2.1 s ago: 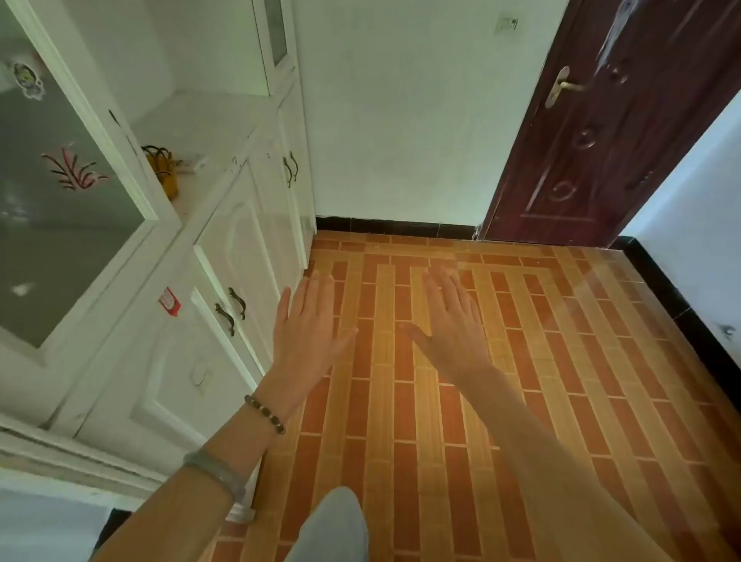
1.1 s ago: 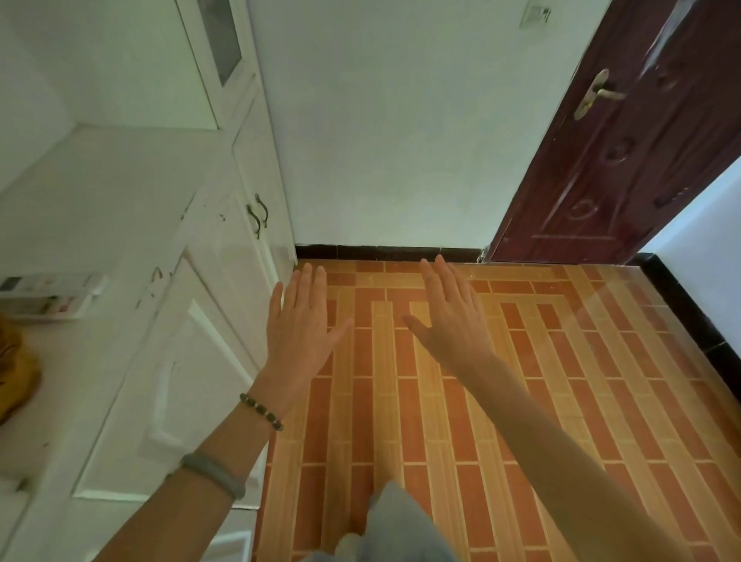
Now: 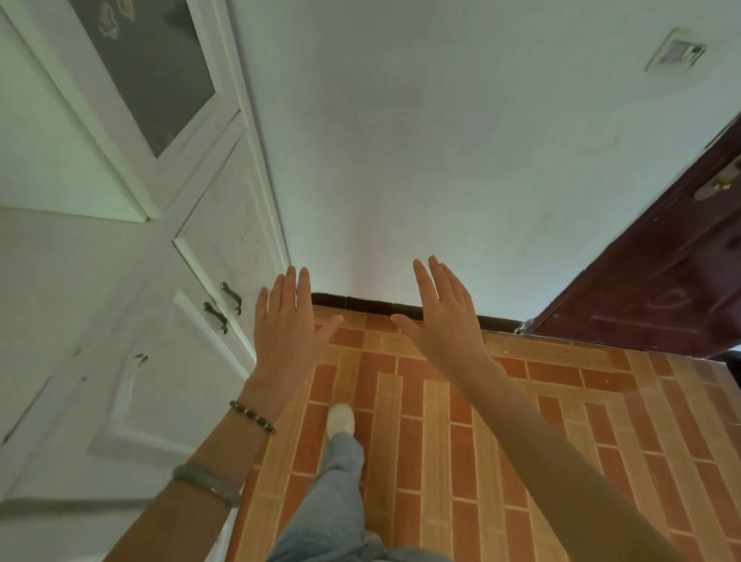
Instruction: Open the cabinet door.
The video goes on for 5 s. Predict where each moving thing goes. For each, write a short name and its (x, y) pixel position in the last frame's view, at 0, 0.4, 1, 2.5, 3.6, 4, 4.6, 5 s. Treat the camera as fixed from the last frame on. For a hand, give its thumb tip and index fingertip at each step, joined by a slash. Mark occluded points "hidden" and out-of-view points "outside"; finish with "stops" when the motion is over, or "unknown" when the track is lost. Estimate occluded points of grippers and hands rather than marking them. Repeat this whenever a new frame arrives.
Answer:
white glass-paneled cabinet door with stickers: (145, 64) (145, 64) (145, 64) (145, 64) outside outside outside outside
left hand: (341, 312)/(301, 266) (338, 201)/(305, 163) (316, 156)/(279, 129) outside outside outside outside outside
right hand: (394, 309)/(418, 258) (366, 206)/(385, 166) (332, 158)/(344, 119) unknown

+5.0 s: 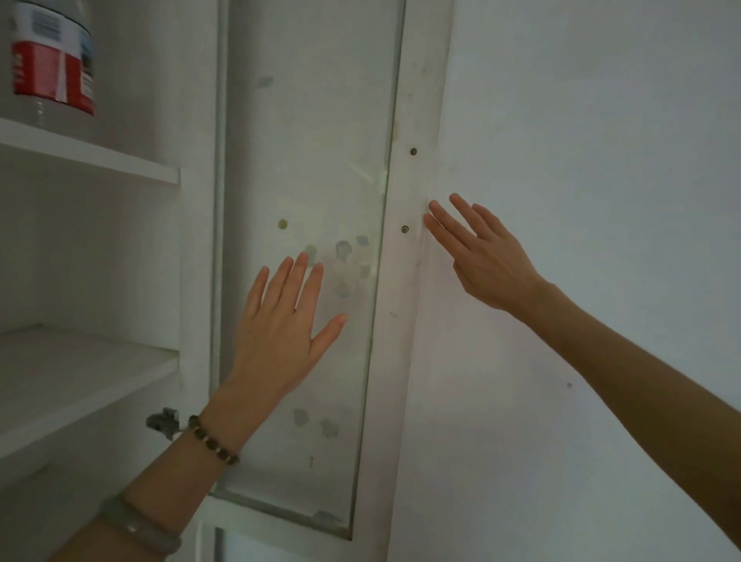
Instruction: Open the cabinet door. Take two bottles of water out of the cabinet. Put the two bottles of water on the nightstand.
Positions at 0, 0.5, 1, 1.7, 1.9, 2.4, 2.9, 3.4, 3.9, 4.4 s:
white glass-paneled cabinet door with stickers: (310, 197) (280, 122) (280, 122) (280, 122) (280, 122) (280, 122) (280, 122) (280, 122) hidden hidden
red-capped water bottle, nearly full: (53, 46) (53, 46) (53, 46) (53, 46) (56, 33) (56, 38) outside outside hidden hidden
left hand: (340, 311)/(310, 271) (322, 308)/(292, 269) (173, 236)/(114, 180) outside outside outside outside unknown
right hand: (462, 250)/(433, 213) (423, 256)/(410, 221) (216, 217)/(224, 179) (47, 49)/(97, 30) (21, 39)/(68, 25) (14, 64)/(59, 60) outside outside unknown

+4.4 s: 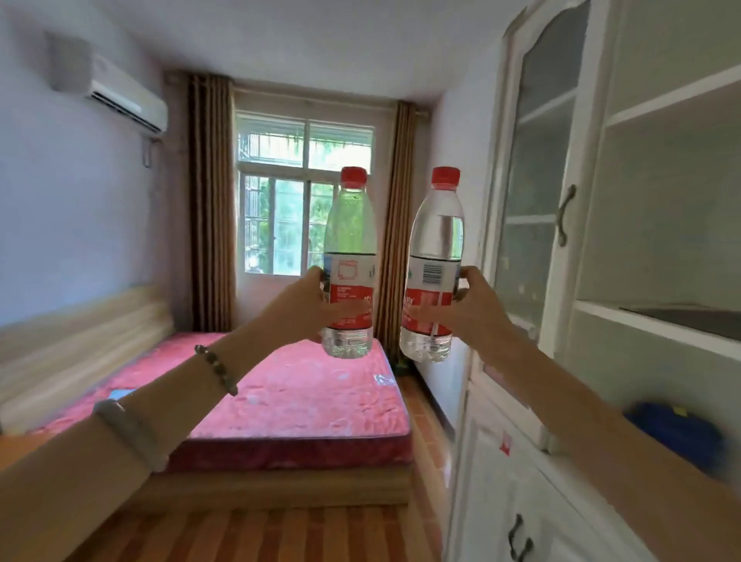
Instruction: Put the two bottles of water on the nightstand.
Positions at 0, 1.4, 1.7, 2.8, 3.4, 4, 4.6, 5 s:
red-capped water bottle, partly full: (350, 264) (81, 283) (63, 283) outside outside outside outside outside
red-capped water bottle, nearly full: (433, 265) (128, 272) (105, 275) (5, 299) outside outside outside outside
left hand: (369, 303)/(353, 285) (99, 303)/(82, 289) (74, 301)/(63, 288) outside outside outside outside outside
right hand: (408, 311)/(440, 276) (121, 297)/(132, 277) (99, 297)/(107, 281) (6, 319)/(6, 304) outside outside outside outside

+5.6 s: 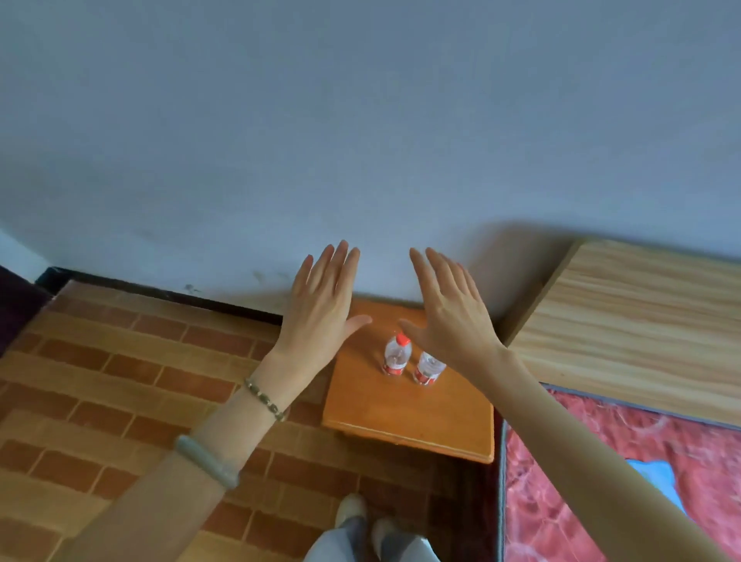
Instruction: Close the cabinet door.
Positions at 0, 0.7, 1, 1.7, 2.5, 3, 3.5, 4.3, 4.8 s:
left hand: (366, 321)/(350, 254) (108, 559)/outside outside unknown
right hand: (393, 316)/(411, 246) outside/(23, 461) outside unknown

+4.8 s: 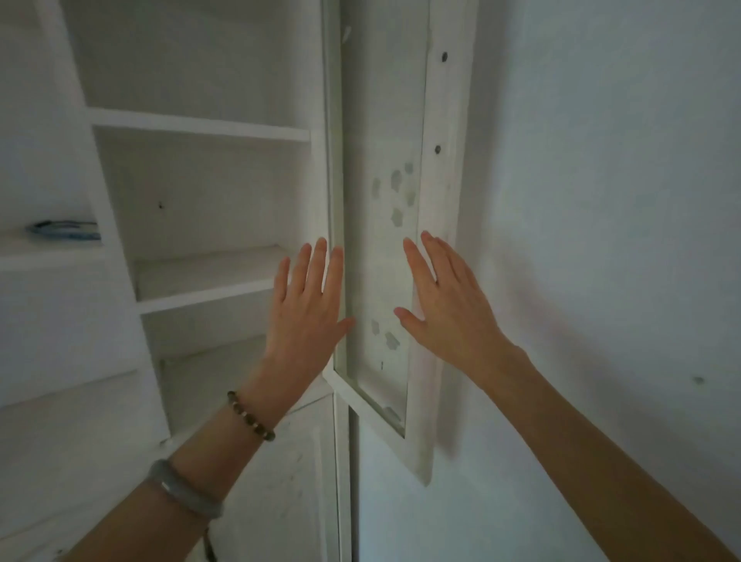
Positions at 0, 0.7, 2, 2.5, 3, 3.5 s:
white glass-paneled cabinet door with stickers: (386, 156) (380, 119) (220, 147) stops
left hand: (354, 325)/(330, 250) (323, 257)/(298, 176) (112, 259)/(61, 196) (94, 257)/(43, 194) (95, 270)/(42, 208) (82, 281)/(18, 206)
right hand: (398, 310)/(413, 242) (398, 200)/(442, 131) (88, 217)/(88, 154) (107, 243)/(91, 159) (105, 239)/(91, 158) (110, 251)/(107, 170)

